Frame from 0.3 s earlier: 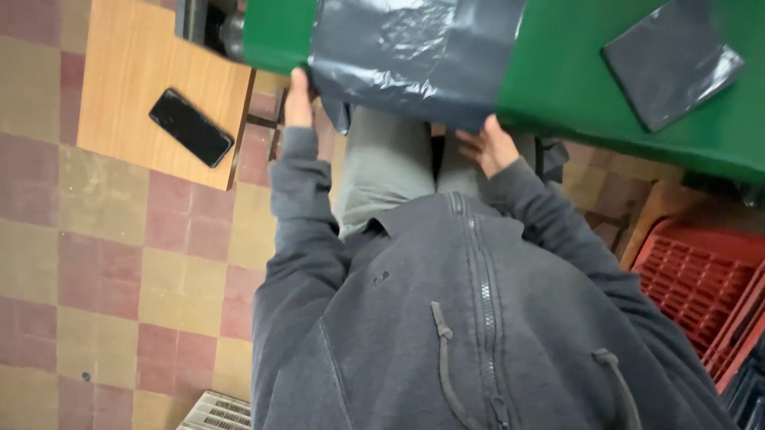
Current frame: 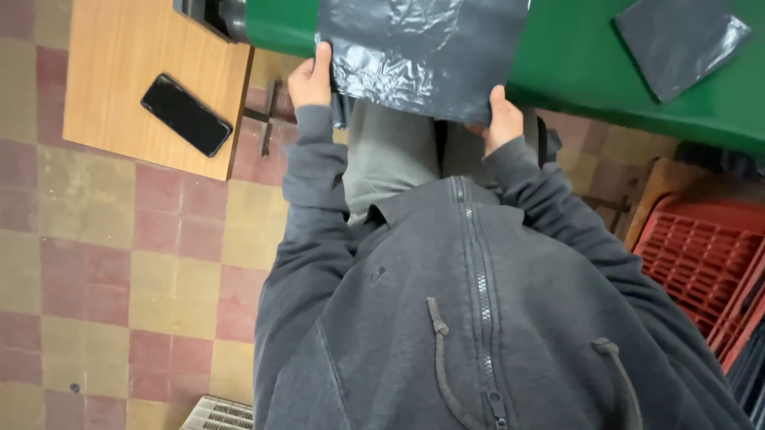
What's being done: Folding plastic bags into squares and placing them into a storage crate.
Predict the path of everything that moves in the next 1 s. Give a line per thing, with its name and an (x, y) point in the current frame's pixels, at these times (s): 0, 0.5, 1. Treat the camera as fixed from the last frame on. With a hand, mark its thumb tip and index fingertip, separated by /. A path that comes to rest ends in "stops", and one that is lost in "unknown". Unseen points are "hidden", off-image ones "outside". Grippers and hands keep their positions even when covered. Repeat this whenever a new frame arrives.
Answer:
unfolded dark gray plastic bag: (421, 55) (418, 63) (415, 75)
left hand: (323, 51)/(329, 81) (331, 79)/(332, 65) (327, 78)/(330, 78)
right hand: (502, 90)/(480, 97) (488, 101)/(486, 87) (490, 98)/(485, 92)

